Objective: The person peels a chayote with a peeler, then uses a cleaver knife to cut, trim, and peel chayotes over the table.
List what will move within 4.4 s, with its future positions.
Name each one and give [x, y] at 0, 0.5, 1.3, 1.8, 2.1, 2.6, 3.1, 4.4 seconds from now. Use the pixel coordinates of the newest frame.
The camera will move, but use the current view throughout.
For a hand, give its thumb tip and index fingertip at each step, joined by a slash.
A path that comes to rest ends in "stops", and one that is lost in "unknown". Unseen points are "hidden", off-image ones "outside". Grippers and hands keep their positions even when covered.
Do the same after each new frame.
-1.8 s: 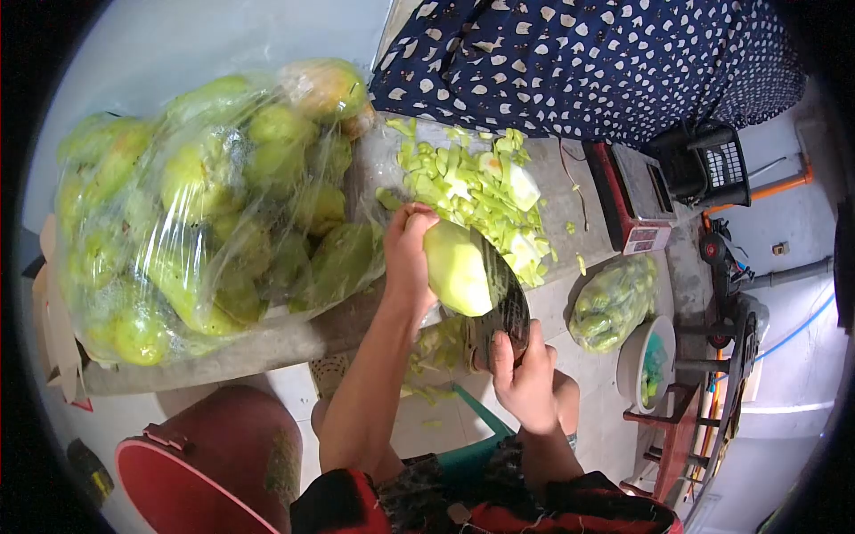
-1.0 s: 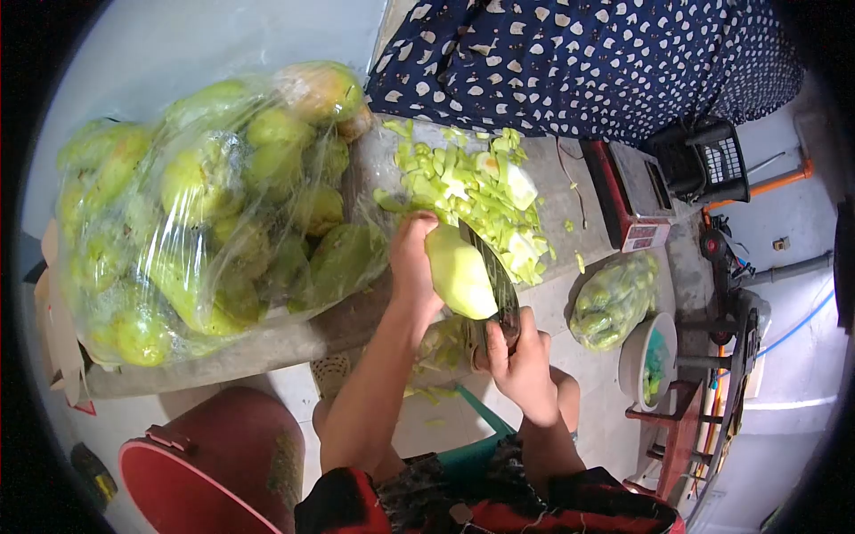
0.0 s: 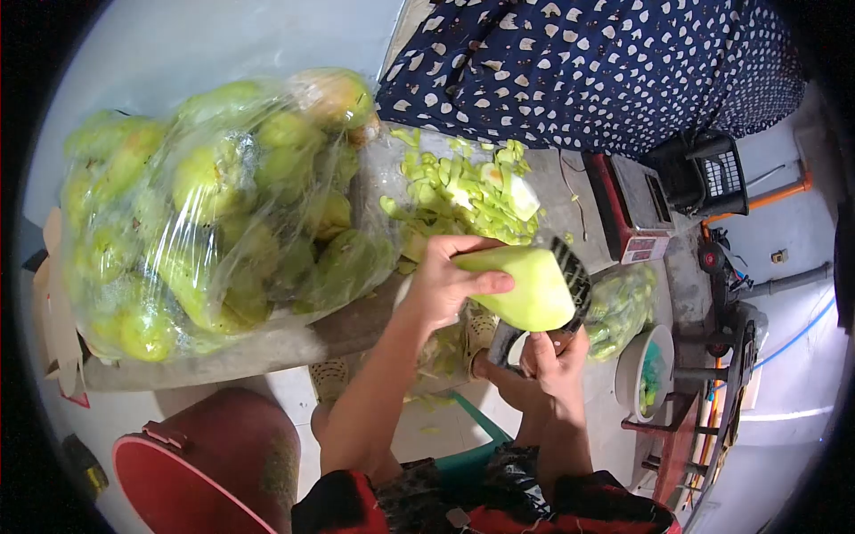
cleaver knife: [564, 287] [563, 286] [497, 325] [495, 323] [490, 322] [492, 308] [477, 300] [474, 276]
peeled chayote: [521, 286] [532, 286] [533, 281] [529, 277] [526, 268] [513, 251] [470, 242] [406, 216]
left hand: [510, 284]/[509, 251] [518, 274]/[515, 248] [523, 277]/[519, 259] [495, 261]/[507, 259] [482, 251]/[499, 259] [477, 245]/[489, 238] [451, 239]/[458, 235] [353, 219]/[406, 193]
right hand: [539, 328]/[545, 317] [527, 327]/[532, 319] [510, 329]/[512, 328] [508, 330]/[512, 334] [501, 320]/[508, 332] [504, 308]/[510, 313] [478, 303]/[487, 307] [492, 262]/[495, 278]

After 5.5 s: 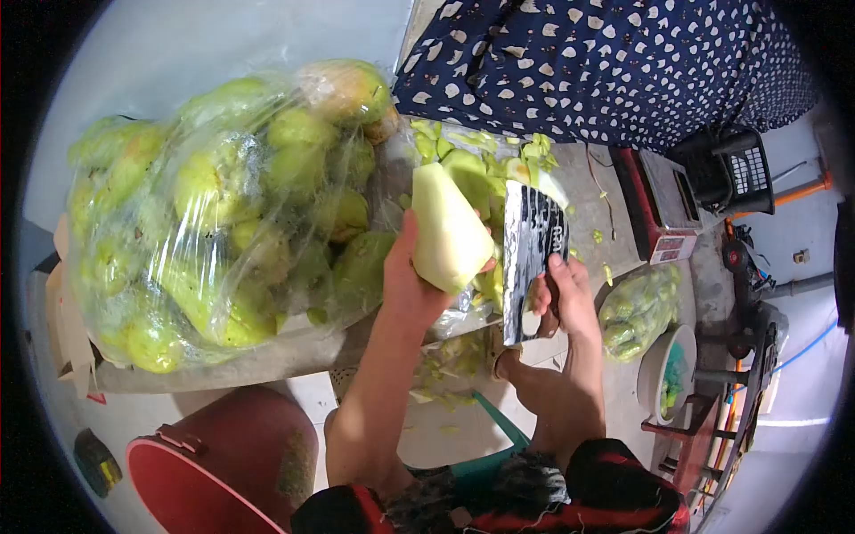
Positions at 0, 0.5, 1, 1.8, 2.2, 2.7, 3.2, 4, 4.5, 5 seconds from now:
cleaver knife: [532, 254] [509, 265] [515, 263] [507, 268] [507, 270] [525, 275] [592, 275] [461, 316] [455, 285] [451, 276]
peeled chayote: [448, 230] [432, 232] [440, 236] [460, 248] [467, 249] [482, 257] [450, 245] [425, 240] [444, 243] [447, 237]
left hand: [400, 212]/[453, 200] [383, 207]/[438, 198] [402, 212]/[447, 205] [429, 226]/[460, 217] [436, 222]/[468, 219] [445, 225]/[492, 220] [396, 216]/[457, 202] [368, 244]/[428, 206] [388, 249]/[442, 213] [389, 235]/[444, 210]
right hand: [553, 253]/[543, 272] [526, 275]/[520, 283] [529, 276]/[527, 286] [520, 278]/[514, 287] [512, 280]/[508, 291] [536, 287]/[533, 290] [598, 293]/[600, 304] [477, 366]/[487, 354] [473, 342]/[481, 330] [466, 334]/[477, 321]

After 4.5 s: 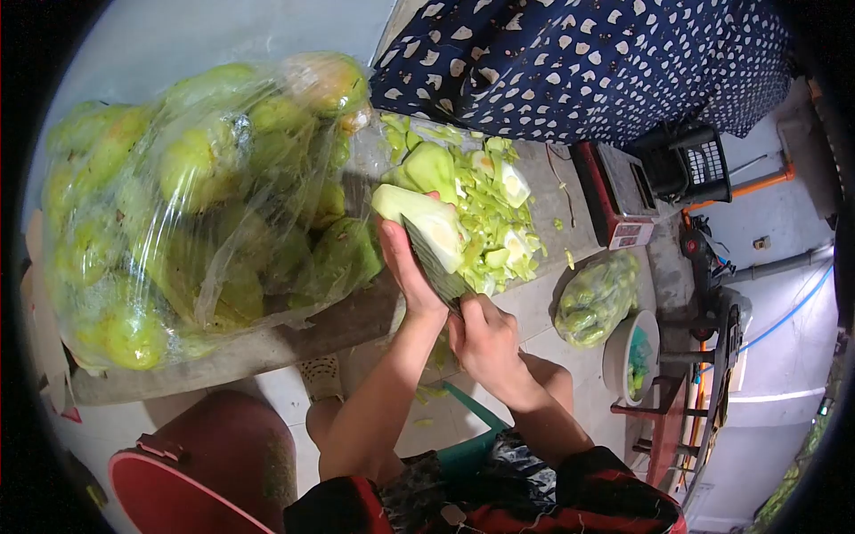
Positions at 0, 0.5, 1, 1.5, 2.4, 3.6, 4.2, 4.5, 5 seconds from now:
cleaver knife: [434, 264] [431, 255] [423, 248] [424, 241] [523, 265] [512, 272] [500, 271] [493, 267] [473, 251]
peeled chayote: [423, 224] [426, 218] [424, 213] [422, 212] [422, 216] [446, 235] [460, 236] [455, 233] [445, 227]
left hand: [372, 229]/[419, 197] [373, 216]/[421, 194] [373, 201]/[430, 192] [375, 196]/[408, 183] [366, 181]/[431, 172] [413, 185]/[468, 188] [434, 195]/[481, 197] [427, 193]/[471, 195] [418, 191]/[444, 196]
right hand: [453, 318]/[461, 305] [447, 310]/[457, 297] [446, 304]/[454, 292] [443, 290]/[452, 283] [537, 282]/[533, 291] [529, 284]/[528, 286] [506, 284]/[504, 288] [498, 276]/[495, 280] [480, 260]/[473, 264]

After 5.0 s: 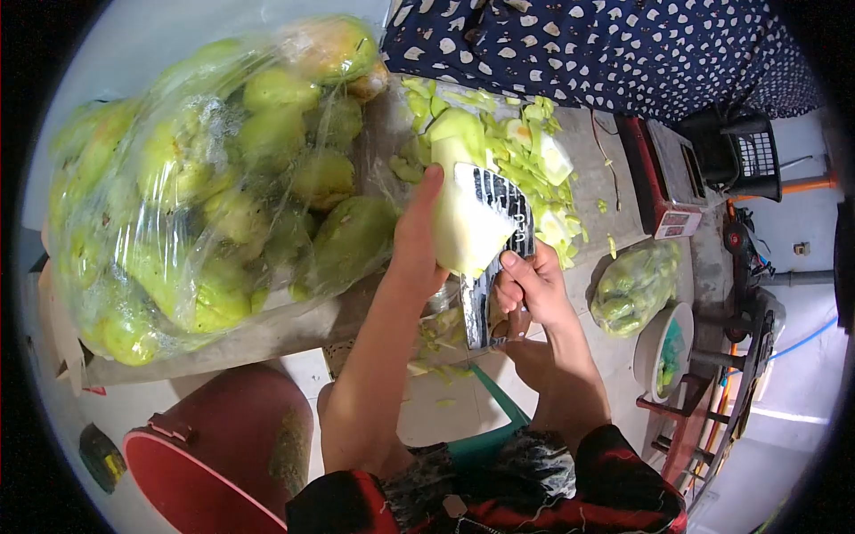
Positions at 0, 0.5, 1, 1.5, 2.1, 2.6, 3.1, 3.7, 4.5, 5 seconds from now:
cleaver knife: [498, 240] [532, 223] [578, 198] [563, 245] [626, 212] [613, 209] [625, 214] [621, 216] [612, 209] [523, 256]
peeled chayote: [465, 211] [432, 194] [441, 200] [470, 216] [194, 493] hidden hidden hidden hidden hidden
peeled chayote half: [457, 131] [457, 131] [457, 131] [457, 131] [457, 131] [457, 131] [484, 148] [475, 149] [491, 156] [444, 229]
left hand: [430, 168]/[466, 173] [379, 159]/[440, 151] [396, 170]/[460, 165] [487, 252]/[461, 180] [185, 490]/[186, 481] [194, 475]/[185, 461] [463, 161]/[497, 136] [461, 171]/[471, 129] [453, 124]/[491, 125] [399, 190]/[446, 180]
right hand: [506, 252]/[498, 255] [560, 210]/[555, 217] [585, 205]/[586, 216] [555, 254]/[570, 263] [617, 227]/[620, 228] [606, 223]/[606, 235] [619, 223]/[618, 228] [615, 225]/[614, 231] [623, 222]/[615, 230] [544, 260]/[532, 274]

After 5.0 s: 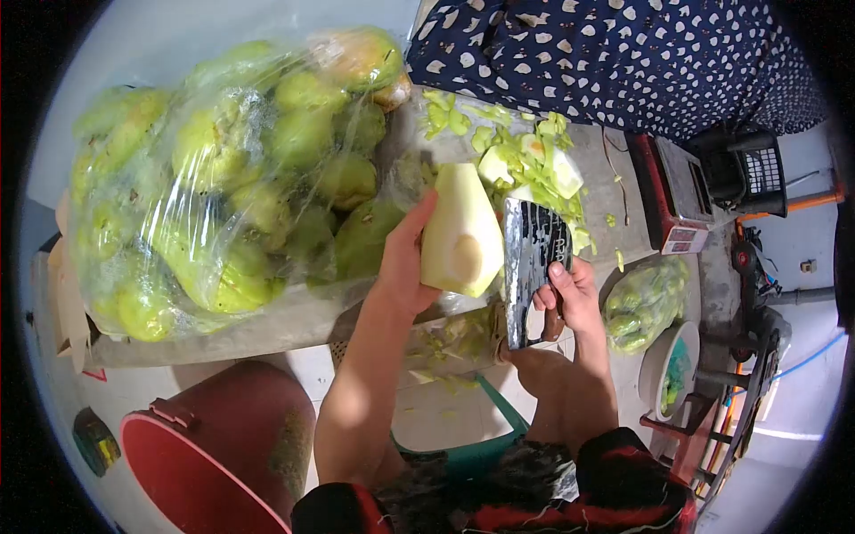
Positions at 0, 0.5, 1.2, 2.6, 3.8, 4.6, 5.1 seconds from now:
cleaver knife: [534, 260] [526, 259] [532, 256] [463, 291] [462, 256] [470, 228] [515, 213]
peeled chayote half: [461, 231] [451, 224] [477, 226] [414, 202] [432, 206] [434, 197] [440, 196]
left hand: [421, 192]/[464, 186] [424, 185]/[458, 186] [455, 193]/[486, 190] [371, 200]/[402, 170] [410, 214]/[414, 179] [411, 189]/[429, 164] [390, 178]/[440, 159]
right hand: [554, 264]/[542, 279] [542, 265]/[537, 281] [546, 261]/[541, 279] [482, 321]/[486, 303] [476, 306]/[482, 288] [489, 270]/[500, 272] [516, 246]/[529, 253]

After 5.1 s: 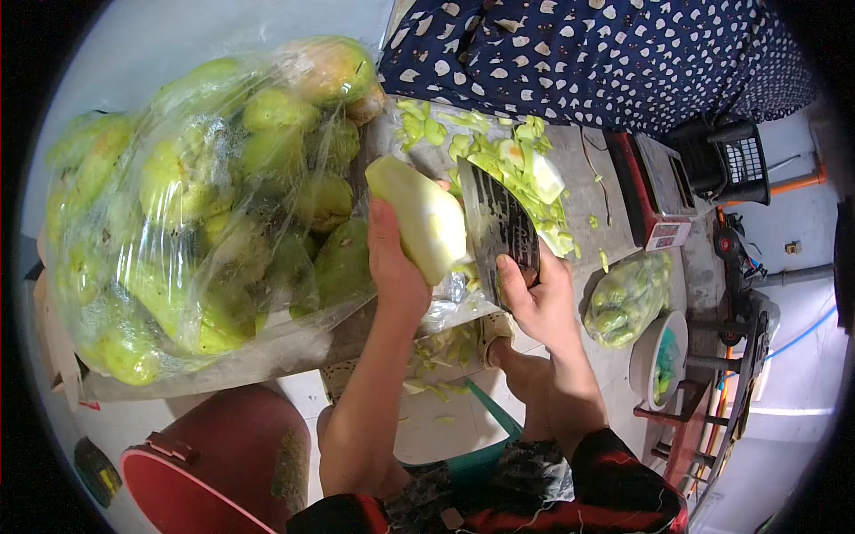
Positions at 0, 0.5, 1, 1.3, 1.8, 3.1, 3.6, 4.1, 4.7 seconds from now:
cleaver knife: [498, 230] [435, 293] [438, 300] [439, 296] [443, 300] [441, 300] [441, 291] [439, 277] [466, 253]
peeled chayote half: [419, 218] [381, 215] [377, 218] [382, 218] [393, 220] [396, 224] [404, 223] [412, 222] [415, 212]
left hand: [367, 203]/[418, 178] [333, 226]/[359, 184] [330, 229]/[353, 185] [339, 231]/[366, 185] [343, 236]/[374, 191] [354, 232]/[375, 198] [362, 231]/[380, 196] [383, 238]/[382, 188] [374, 204]/[419, 180]
right hand: [501, 263]/[514, 270] [464, 334]/[467, 319] [469, 339]/[470, 325] [468, 338]/[470, 321] [472, 344]/[474, 325] [466, 344]/[468, 323] [461, 338]/[466, 317] [463, 328]/[468, 307] [479, 291]/[492, 294]

